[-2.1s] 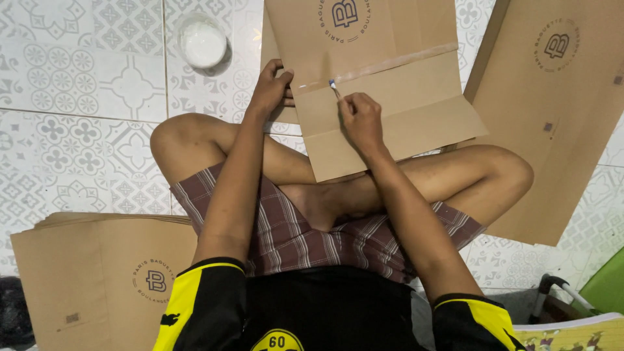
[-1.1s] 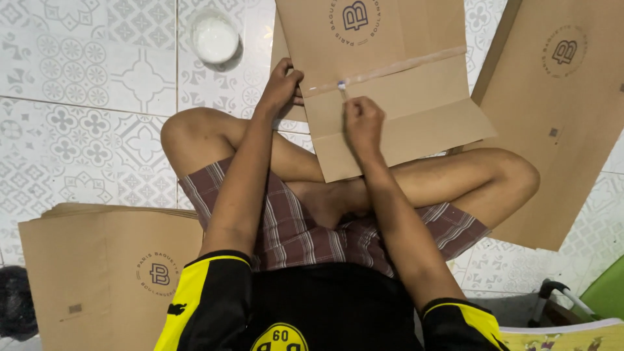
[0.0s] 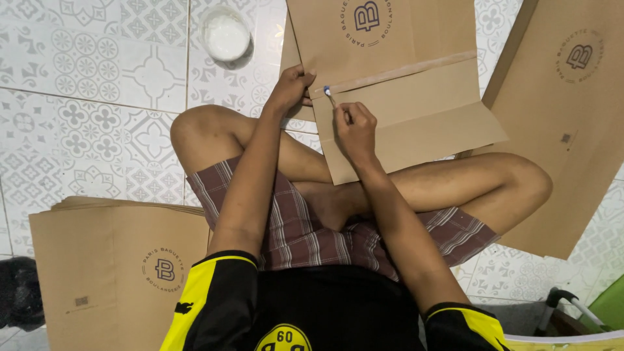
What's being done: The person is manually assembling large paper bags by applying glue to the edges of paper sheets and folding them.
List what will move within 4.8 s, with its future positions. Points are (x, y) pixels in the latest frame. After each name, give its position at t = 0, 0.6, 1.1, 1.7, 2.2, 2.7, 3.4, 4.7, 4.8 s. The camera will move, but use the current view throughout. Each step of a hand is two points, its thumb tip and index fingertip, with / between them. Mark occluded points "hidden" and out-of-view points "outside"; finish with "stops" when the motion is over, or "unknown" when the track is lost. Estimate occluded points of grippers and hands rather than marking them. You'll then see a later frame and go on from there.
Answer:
right hand: (338, 109)/(337, 111) (329, 113)/(329, 115) (335, 110)/(334, 112) (350, 111)/(350, 112) (332, 116)/(333, 119) (334, 112)/(334, 111) (344, 108)/(343, 110) (338, 114)/(336, 114) (330, 114)/(330, 113)

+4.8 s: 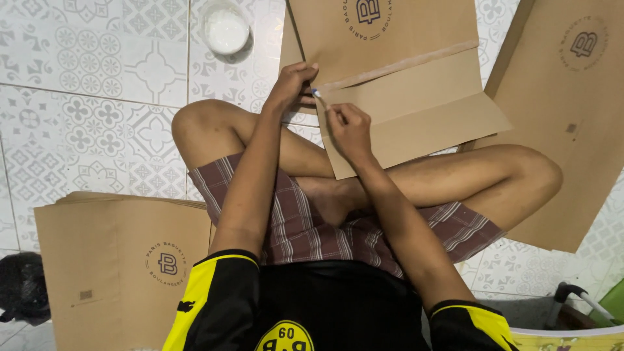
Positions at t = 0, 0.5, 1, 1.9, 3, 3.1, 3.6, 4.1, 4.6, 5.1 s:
small blue-tipped glue brush: (323, 101) (354, 90) (337, 97) (364, 89) (372, 86) (349, 92) (335, 96) (322, 98) (317, 100) (346, 88)
left hand: (317, 66)/(309, 80) (313, 71)/(313, 80) (313, 73)/(314, 82) (310, 73)/(309, 69) stops
right hand: (330, 112)/(330, 111) (362, 101)/(357, 103) (347, 106)/(344, 108) (372, 97)/(368, 100) (377, 97)/(373, 100) (356, 102)/(352, 106) (341, 106)/(338, 109) (330, 104)/(328, 107) (326, 106)/(325, 108) (352, 96)/(348, 99)

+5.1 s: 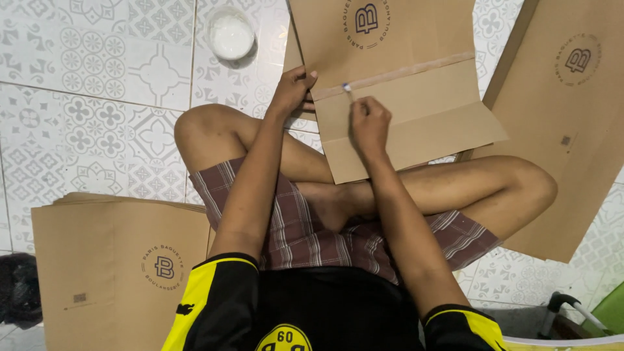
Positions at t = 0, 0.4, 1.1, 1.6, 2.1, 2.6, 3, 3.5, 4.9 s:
brown paper bag with logo: (387, 60) (389, 59) (380, 46) (374, 40) (382, 50) (381, 33) (379, 51) (383, 45) (381, 41)
small blue-tipped glue brush: (351, 96) (352, 95) (274, 35) (259, 50) stops
left hand: (315, 76)/(317, 73) (315, 76)/(317, 73) (307, 94)/(292, 61) (296, 80)/(295, 58) (298, 129)/(321, 111) (298, 94)/(304, 87) (296, 81)/(288, 67) (299, 75)/(283, 57) (291, 60)/(289, 54)
right hand: (358, 104)/(353, 106) (361, 102)/(358, 105) (275, 37)/(279, 37) (363, 65)/(358, 58) (470, 132)/(463, 108) (458, 116)/(461, 101) (462, 99)/(468, 103) (456, 80)/(471, 75) (467, 72)/(469, 66)

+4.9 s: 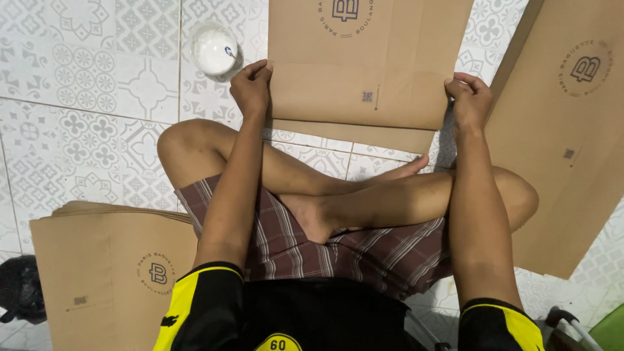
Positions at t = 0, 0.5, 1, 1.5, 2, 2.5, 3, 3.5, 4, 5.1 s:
left hand: (267, 72)/(265, 65) (269, 70)/(267, 65) (268, 69)/(265, 64) (268, 68)/(266, 64) (269, 69)/(265, 65) (269, 68)/(267, 66) (269, 68)/(267, 65) (269, 69)/(267, 65) (274, 70)/(272, 58) (281, 80)/(264, 62)
right hand: (451, 83)/(454, 77) (448, 83)/(452, 79) (447, 84)/(451, 81) (447, 85)/(450, 81) (445, 85)/(449, 81) (446, 85)/(449, 79) (409, 85)/(420, 64) (336, 79)/(349, 57) (337, 81)/(350, 64) (336, 82)/(350, 62)

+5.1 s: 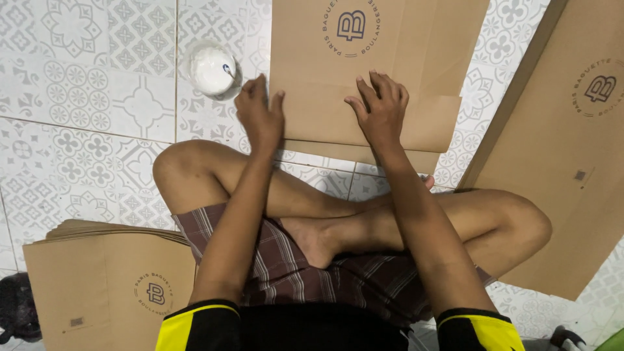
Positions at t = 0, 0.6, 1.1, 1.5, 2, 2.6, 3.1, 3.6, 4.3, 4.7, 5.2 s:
left hand: (284, 95)/(266, 76) (277, 87)/(272, 83) (275, 89)/(272, 86) (274, 89)/(271, 85) (274, 89)/(271, 85) (273, 87)/(270, 83) (271, 89)/(270, 83) (299, 105)/(285, 85) (322, 107)/(310, 80) (318, 106)/(315, 79) (317, 103)/(312, 84)
right hand: (341, 99)/(357, 79) (459, 92)/(470, 94) (452, 107)/(464, 101) (463, 106)/(468, 101) (459, 105)/(467, 104) (459, 104)/(466, 101) (458, 106)/(463, 98) (455, 106)/(459, 100) (454, 105)/(459, 101) (323, 129)/(324, 107) (367, 119)/(364, 96)

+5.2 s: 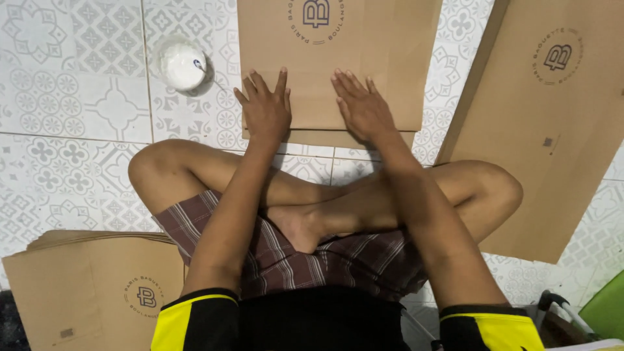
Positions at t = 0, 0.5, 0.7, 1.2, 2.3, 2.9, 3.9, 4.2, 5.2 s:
brown paper bag with logo: (334, 57) (336, 56) (337, 52) (346, 29) (350, 34) (348, 39) stops
left hand: (288, 88)/(282, 71) (288, 90)/(282, 72) (293, 91)/(284, 67) (307, 65)/(298, 36) (336, 59)/(325, 46) (313, 68)/(313, 40) (404, 91)/(410, 70) (403, 99)/(400, 58) (274, 72)/(270, 46)
right hand: (337, 98)/(333, 77) (408, 96)/(407, 74) (420, 89)/(426, 66) (333, 66)/(338, 42) (336, 64)/(343, 50) (383, 86)/(394, 54) (394, 88)/(402, 53) (387, 84)/(402, 53) (397, 73)/(416, 50)

